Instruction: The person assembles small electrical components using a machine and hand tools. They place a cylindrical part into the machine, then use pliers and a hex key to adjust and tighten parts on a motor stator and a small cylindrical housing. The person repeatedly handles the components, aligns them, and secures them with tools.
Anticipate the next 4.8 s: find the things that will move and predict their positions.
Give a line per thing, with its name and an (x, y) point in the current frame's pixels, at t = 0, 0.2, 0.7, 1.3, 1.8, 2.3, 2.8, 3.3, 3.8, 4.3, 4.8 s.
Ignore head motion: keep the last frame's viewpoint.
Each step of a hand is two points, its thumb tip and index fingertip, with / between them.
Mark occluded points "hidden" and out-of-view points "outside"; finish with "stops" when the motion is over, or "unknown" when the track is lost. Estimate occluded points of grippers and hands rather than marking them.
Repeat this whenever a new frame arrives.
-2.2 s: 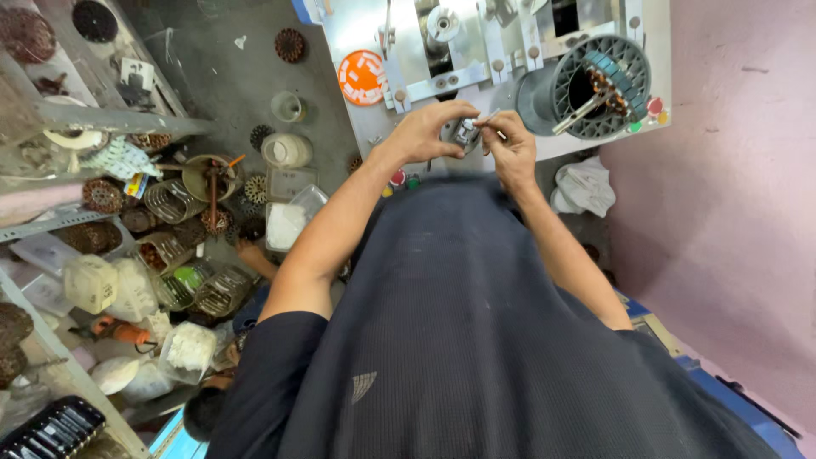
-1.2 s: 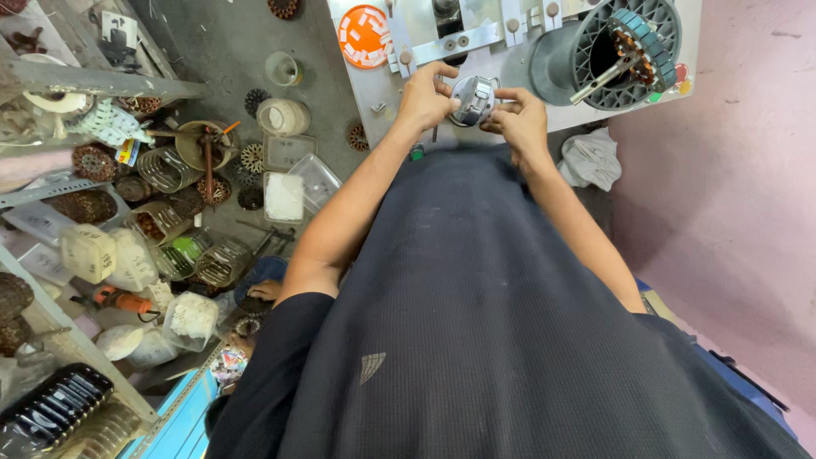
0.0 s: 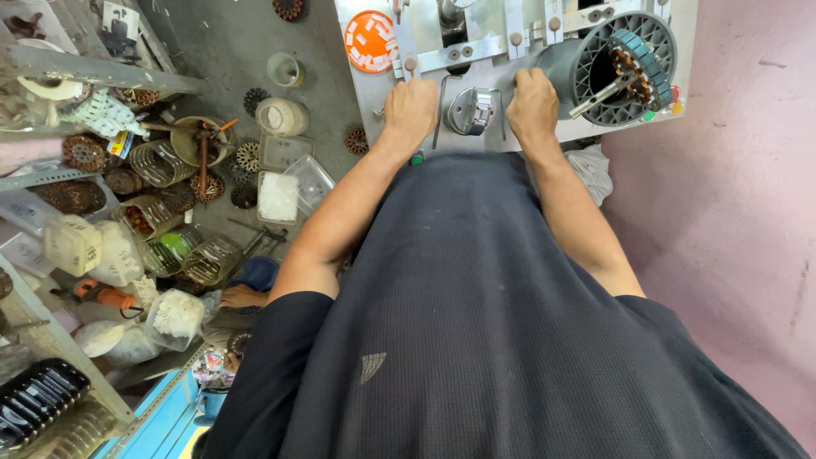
round metal flanged hub: (468, 111) (468, 111) (484, 110) (448, 59) (439, 58) (439, 58) (434, 80) (450, 133) (566, 111) (634, 110) (649, 125)
steel hex key: (501, 115) (501, 115) (505, 107) (510, 98) (493, 88) (477, 99) (468, 116) (485, 147) (713, 90) (757, 126) (806, 94)
left hand: (422, 102)/(425, 101) (422, 109)/(423, 103) (490, 126)/(510, 81) (387, 26)/(477, 29) (386, 32)/(437, 25) (382, 38)/(435, 16) (390, 49)/(431, 41) (442, 80)/(463, 109) (566, 52)/(607, 94) (649, 47)/(683, 95) (652, 73)/(688, 91)
right hand: (516, 87)/(515, 77) (513, 104)/(513, 89) (506, 108)/(523, 94) (515, 114)/(517, 98) (506, 110)/(499, 69) (484, 118)/(477, 68) (482, 139)/(471, 93) (513, 173)/(487, 144) (702, 91)/(731, 86) (746, 102)/(752, 86) (800, 104)/(799, 93)

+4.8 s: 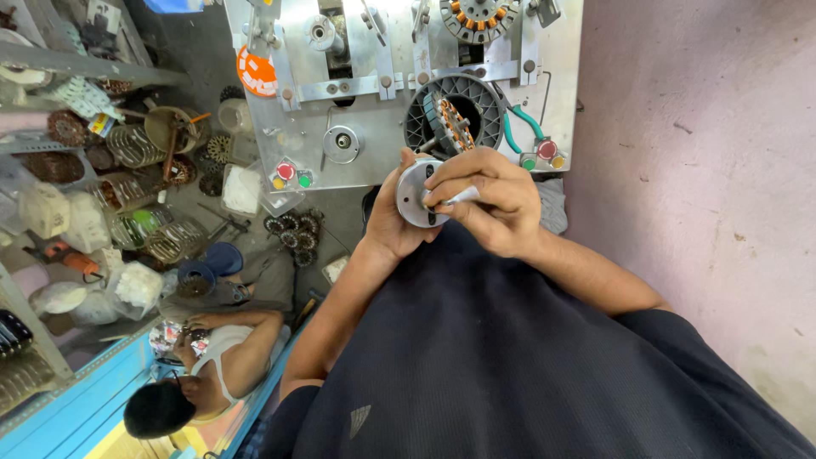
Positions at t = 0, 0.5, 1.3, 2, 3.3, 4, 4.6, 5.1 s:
round metal flanged hub: (422, 194) (424, 190) (376, 177) (351, 160) (322, 170) (278, 176) (243, 177) (243, 174)
steel hex key: (459, 196) (453, 209) (524, 40) hidden (314, 182) (287, 188) (196, 207) (159, 210)
left hand: (396, 153)/(436, 170) (392, 156)/(424, 159) (347, 134)/(385, 152) (322, 126)/(359, 140) (294, 134)/(326, 147) (250, 158)/(283, 156) (212, 161)/(246, 142) (218, 155)/(249, 141)
right hand: (443, 206)/(441, 197) (449, 202)/(446, 190) (484, 37)/(506, 17) (449, 22)/outside (294, 195)/(308, 157) (292, 186)/(284, 175) (192, 203)/(195, 200) (146, 218)/(148, 184)

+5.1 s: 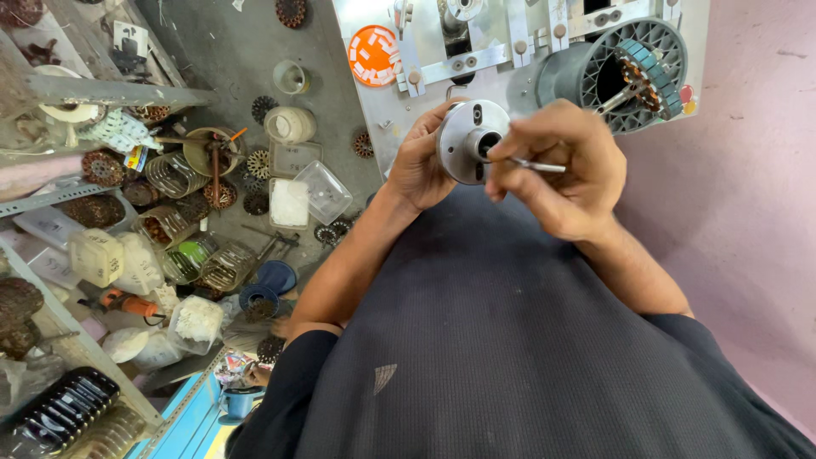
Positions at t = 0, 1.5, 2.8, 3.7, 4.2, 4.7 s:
round metal flanged hub: (472, 142) (503, 120) (512, 151) (521, 122) (521, 109) (516, 105)
small slotted metal block: hidden (463, 128) (439, 159) (412, 135) (416, 137) (393, 136)
steel hex key: (533, 164) (502, 91) (508, 105) (522, 103) (497, 114) (468, 126)
left hand: (449, 121)/(475, 103) (468, 98)/(489, 117) (476, 149)/(473, 157) (404, 126)/(424, 119) (401, 127)/(422, 118) (383, 117)/(399, 121)
right hand: (500, 180)/(518, 134) (515, 110)/(512, 103) (523, 136)/(512, 123) (515, 127)/(527, 113) (514, 115)/(525, 110) (489, 139)/(490, 130)

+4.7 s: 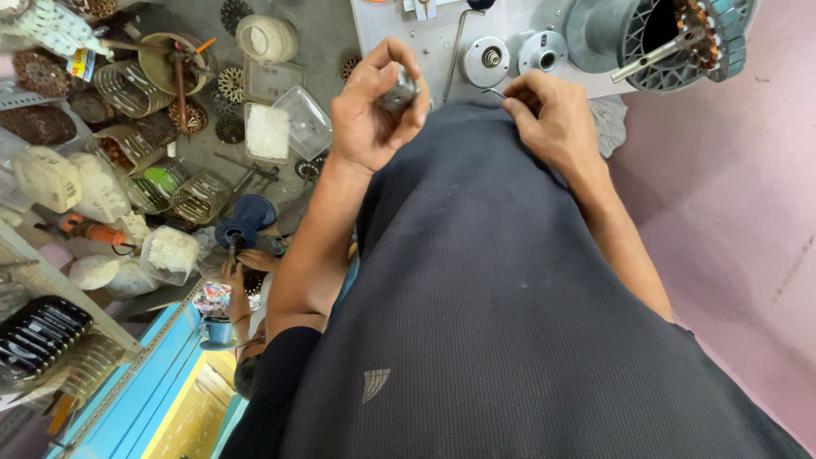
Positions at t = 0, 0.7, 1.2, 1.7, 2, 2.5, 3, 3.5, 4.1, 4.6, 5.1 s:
small slotted metal block: (398, 92) (369, 86) (459, 93) (628, 75) (751, 66) (590, 93) (424, 121) (389, 122) (417, 119) (428, 109) (433, 115)
steel hex key: (495, 92) (477, 96) (552, 64) hidden hidden hidden hidden hidden hidden hidden hidden
thin dark hex key: hidden hidden hidden hidden hidden (626, 121) (450, 130) (418, 124) (457, 122) (496, 118) (468, 128)
left hand: (387, 65)/(406, 72) (344, 69)/(367, 69) (446, 75)/(455, 84) (626, 23)/(644, 30) (751, 29)/outside (553, 32)/(585, 68) (371, 105)/(404, 93) (339, 81)/(360, 89) (396, 57)/(424, 121) (404, 37)/(444, 110) (406, 46)/(450, 116)
right hand: (509, 100)/(513, 89) (475, 114)/(474, 103) (600, 91)/(608, 91) unknown

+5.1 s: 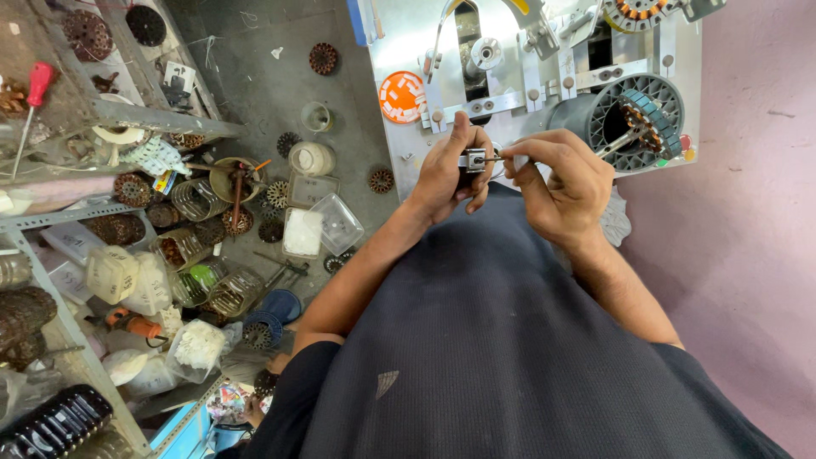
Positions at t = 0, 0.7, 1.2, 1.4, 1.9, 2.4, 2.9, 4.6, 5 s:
small slotted metal block: (473, 161) (481, 163) (477, 164) (473, 161) (471, 162) (473, 170) (467, 169) (425, 125) (490, 119)
thin dark hex key: (502, 158) (521, 154) (524, 149) (521, 144) (503, 160) (507, 127) (517, 122) hidden (538, 92)
left hand: (453, 114)/(484, 163) (459, 119)/(494, 165) (461, 118)/(487, 164) (458, 114)/(483, 161) (458, 116)/(482, 158) (474, 130)/(486, 168) (459, 132)/(477, 166) (425, 102)/(429, 113) (478, 117)/(481, 127)
right hand: (508, 155)/(515, 148) (513, 167)/(515, 149) (522, 151)/(524, 139) (533, 140)/(534, 128) (485, 168)/(487, 157) (489, 156)/(493, 145) (485, 154)/(505, 140) outside (520, 105)/(526, 95)

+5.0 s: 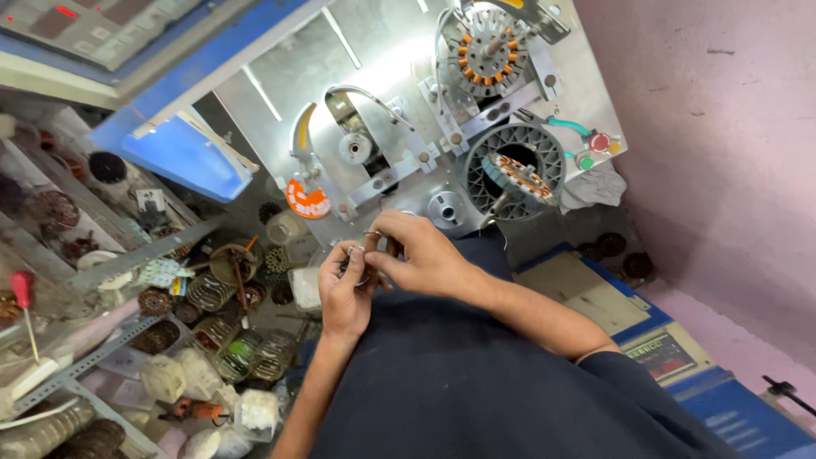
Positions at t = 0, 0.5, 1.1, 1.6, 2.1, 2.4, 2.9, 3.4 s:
small slotted metal block: (356, 264) (466, 249) (516, 262) (519, 284) (510, 298) (501, 299) (485, 285) (481, 266)
thin dark hex key: (383, 237) (496, 222) hidden hidden hidden hidden hidden hidden
left hand: (354, 252)/(363, 254) (466, 239)/(468, 240) (506, 255)/(509, 251) (513, 278)/(522, 276) (500, 291)/(510, 289) (491, 292)/(501, 288) (479, 277)/(488, 275) (473, 260)/(483, 260)
right hand: (368, 257)/(370, 246) (493, 246)/(494, 236) (535, 258)/(532, 245) (600, 146)/(599, 159) unknown

